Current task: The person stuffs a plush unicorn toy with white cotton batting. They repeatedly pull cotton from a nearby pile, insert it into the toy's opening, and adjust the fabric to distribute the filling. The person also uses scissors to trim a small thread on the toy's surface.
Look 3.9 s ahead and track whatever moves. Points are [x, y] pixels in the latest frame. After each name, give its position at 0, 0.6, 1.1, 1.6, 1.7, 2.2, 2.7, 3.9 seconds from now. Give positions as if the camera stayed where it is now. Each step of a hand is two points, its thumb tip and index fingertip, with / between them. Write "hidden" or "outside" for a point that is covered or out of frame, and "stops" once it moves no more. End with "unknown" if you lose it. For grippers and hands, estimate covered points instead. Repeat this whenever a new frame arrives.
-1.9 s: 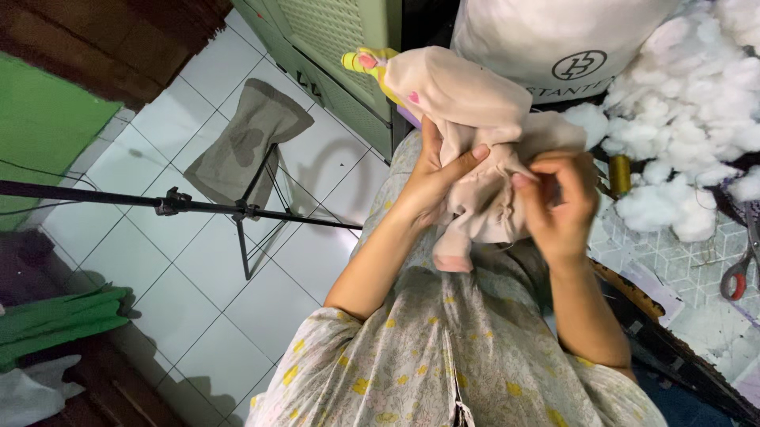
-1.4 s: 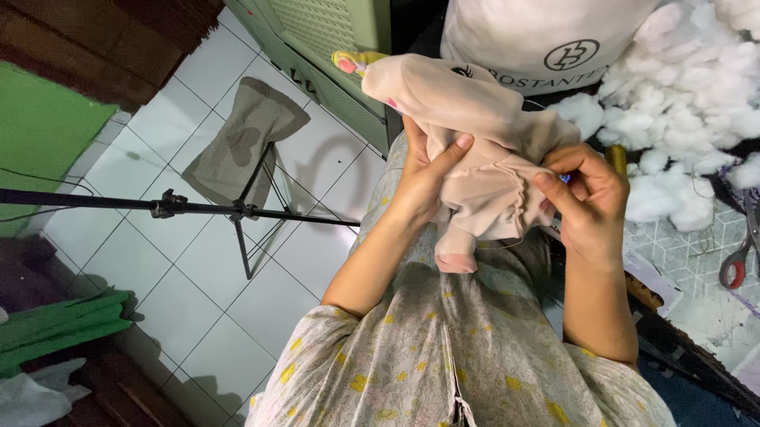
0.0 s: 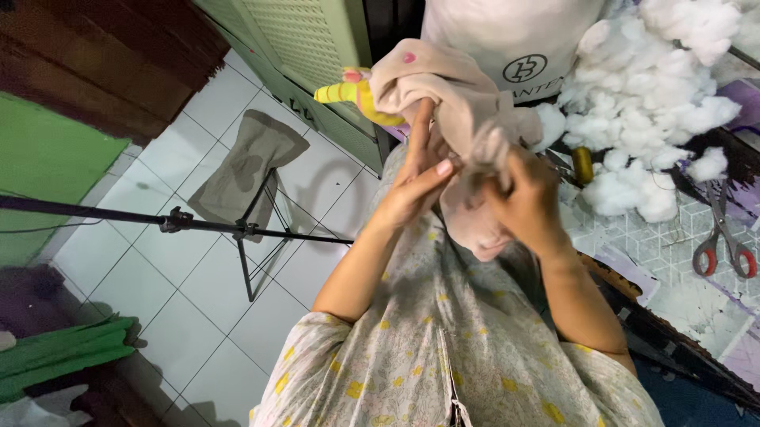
beige plush unicorn toy: [457, 136] [516, 175] [502, 158] [490, 143] [489, 143] [494, 143] [501, 145] [504, 147]
gold thread spool: [583, 165] [583, 165] [583, 165] [583, 165] [583, 165] [583, 165] [583, 165] [611, 165]
left hand: [448, 168]/[429, 95] [456, 208]/[401, 144] [431, 146]/[420, 117] [445, 71]/[439, 31] [437, 70]/[424, 24] [483, 144]/[467, 81] [479, 139]/[470, 83] [502, 143]/[492, 85]
right hand: [478, 173]/[493, 151] [542, 138]/[523, 110] [551, 131]/[543, 99] [498, 181]/[510, 161] [526, 172]/[531, 151] [567, 174]/[573, 166] [705, 164]/[706, 165] [602, 174]/[623, 167]

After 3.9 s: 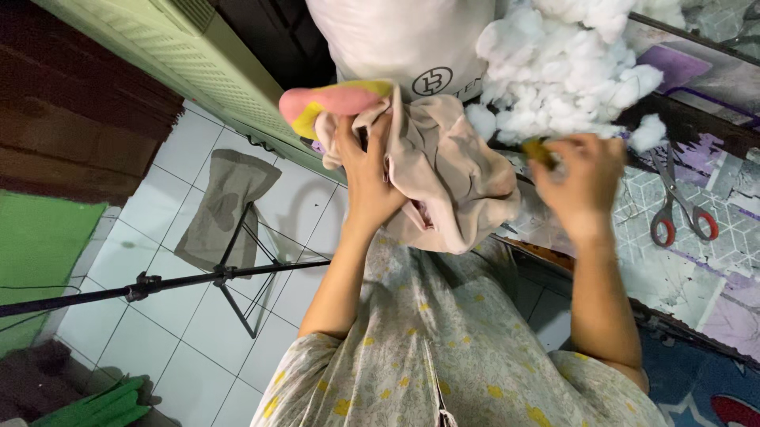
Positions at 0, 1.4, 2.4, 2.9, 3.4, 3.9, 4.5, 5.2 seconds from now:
beige plush unicorn toy: [422, 164] [443, 165] [437, 163] [435, 164] [436, 164] [441, 163] [445, 161] [444, 172]
gold thread spool: [538, 153] outside outside outside stops
left hand: [421, 159]/[392, 111] [469, 163]/[473, 126] [469, 160]/[471, 125] [478, 152]/[471, 125] [472, 157]/[471, 125] [478, 156]/[474, 125] [449, 167]/[465, 130] [439, 172]/[454, 134]
right hand: [535, 162]/[552, 152] [681, 167]/[699, 146] outside [595, 135]/[605, 131] [756, 133]/[759, 127] [730, 129]/[753, 135] [530, 55]/outside [739, 85]/[759, 82]

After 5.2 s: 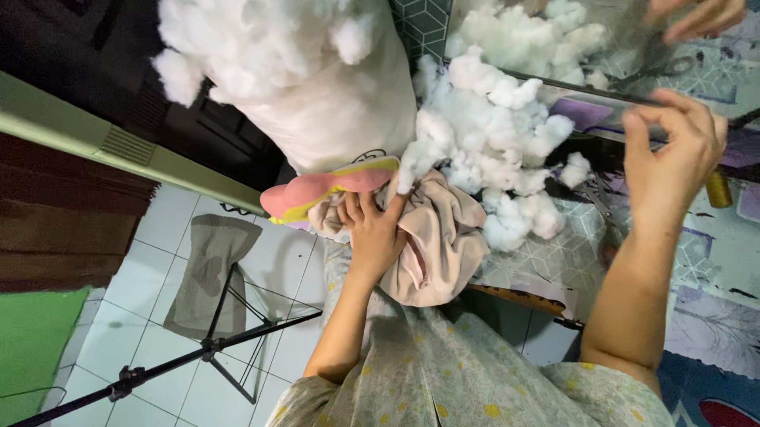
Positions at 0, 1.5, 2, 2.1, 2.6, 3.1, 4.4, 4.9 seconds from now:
beige plush unicorn toy: [404, 225] [410, 225] [410, 222] [409, 222] [408, 220] [384, 213] [403, 212] [399, 213]
clump of white cotton stuffing: hidden [499, 131] [475, 100] [498, 94] [551, 118] [452, 204] [455, 203] [436, 226]
left hand: [400, 225]/[406, 191] [414, 244]/[413, 203] [425, 222]/[419, 207] [430, 217]/[420, 202] [432, 205]/[419, 196] [421, 198]/[413, 186] [411, 204]/[409, 187] [408, 195]/[405, 187]
right hand: [635, 126]/[649, 123] [422, 176]/[427, 102] [474, 128]/[481, 97] [498, 118]/[547, 59] [556, 130]/[583, 102] [447, 215]/[456, 198] [450, 216]/[452, 211] [432, 221]/[432, 207]

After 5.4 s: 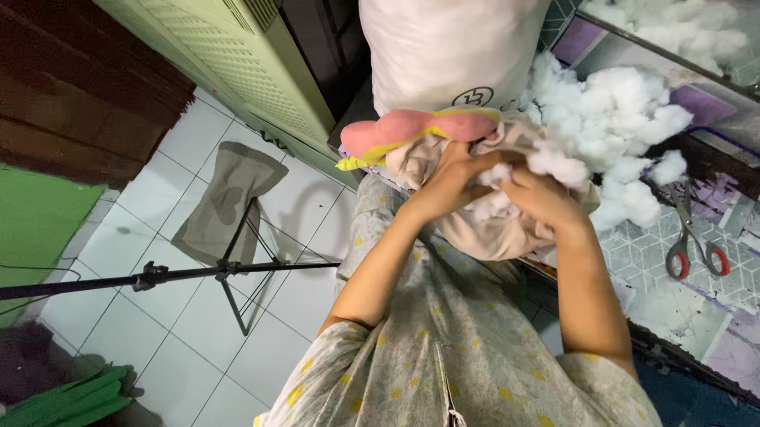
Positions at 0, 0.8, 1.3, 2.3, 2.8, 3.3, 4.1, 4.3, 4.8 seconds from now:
beige plush unicorn toy: [469, 178] [469, 177] [489, 176] [480, 180] [475, 166] [482, 169] [431, 190] [426, 189] [436, 197]
clump of white cotton stuffing: [505, 187] [485, 178] [485, 162] [481, 183] [481, 183] [483, 155] [452, 190] [447, 186] [451, 195]
left hand: [493, 191]/[516, 150] [477, 178]/[503, 144] [410, 204]/[411, 195] [400, 223]/[403, 216] [443, 203]/[438, 187] [438, 200]/[438, 189] [419, 177]/[416, 176] [407, 174]/[406, 177] [438, 174]/[432, 173]
right hand: [501, 183]/[498, 170] [473, 208]/[479, 177] [489, 181]/[490, 160] [431, 246]/[421, 229] [505, 198]/[513, 176] [478, 190]/[475, 175] [473, 197]/[452, 167] [486, 201]/[458, 168] [479, 170]/[464, 155]

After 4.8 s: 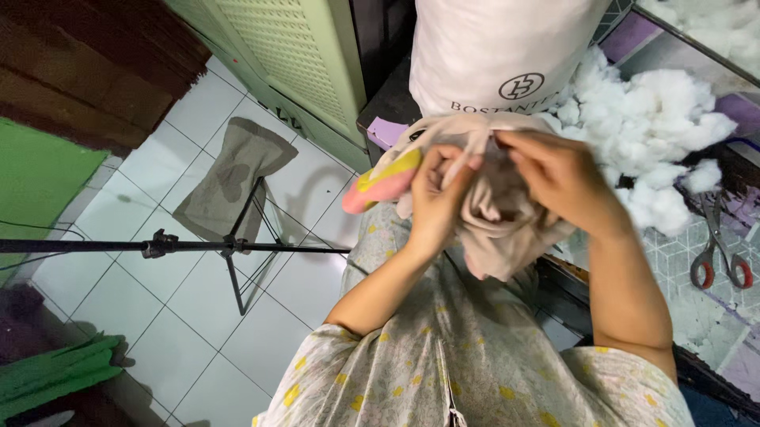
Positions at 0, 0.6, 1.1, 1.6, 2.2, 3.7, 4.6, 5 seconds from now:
beige plush unicorn toy: [469, 184] [468, 182] [470, 180] [482, 188] [512, 182] [512, 180] [498, 183] [499, 177]
clump of white cotton stuffing: [496, 178] [496, 152] [480, 170] [531, 173] [597, 158] [597, 158] hidden hidden
clump of white cotton stuffing: hidden hidden hidden hidden [668, 107] outside [517, 211] [559, 181]
left hand: [474, 161]/[467, 160] [475, 151]/[464, 156] [435, 149]/[417, 158] [486, 172]/[495, 126] [525, 147]/[533, 116] [509, 136]/[498, 135] [536, 159]/[519, 141] [512, 138]/[501, 134]
right hand: [515, 159]/[501, 143] [512, 155]/[513, 149] [511, 180]/[500, 166] [536, 200]/[526, 145] [626, 186]/[609, 114] [756, 115]/outside [498, 167]/[498, 158] [538, 221]/[546, 159]

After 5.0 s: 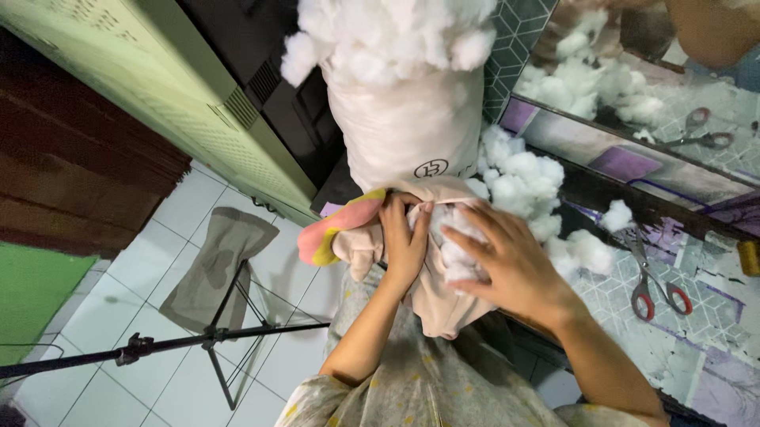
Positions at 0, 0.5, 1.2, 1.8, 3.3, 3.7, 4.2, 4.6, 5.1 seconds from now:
beige plush unicorn toy: [416, 247] [423, 238] [419, 243] [410, 244] [418, 234] [428, 239] [426, 236] [428, 235] [418, 235]
clump of white cotton stuffing: [461, 247] [429, 224] [448, 223] [431, 222] [451, 222] [451, 222] [451, 222] [451, 222] hidden
clump of white cotton stuffing: [526, 184] [526, 184] [526, 184] [526, 184] [526, 184] [517, 167] [561, 170] [561, 166] [433, 209]
left hand: [429, 209]/[420, 206] [441, 221]/[427, 212] [423, 220]/[414, 214] [414, 214]/[406, 209] [452, 237]/[434, 186] [472, 242]/[461, 192] [452, 228]/[450, 191] [431, 228]/[438, 187] [413, 233]/[418, 191]
right hand: [455, 281]/[448, 229] [455, 222]/[442, 207] [461, 247]/[453, 220] [453, 252]/[440, 234] [508, 206]/[516, 157] [518, 219]/[494, 168] [549, 175]/[554, 150] [554, 182]/[590, 167] [430, 248]/[424, 228]

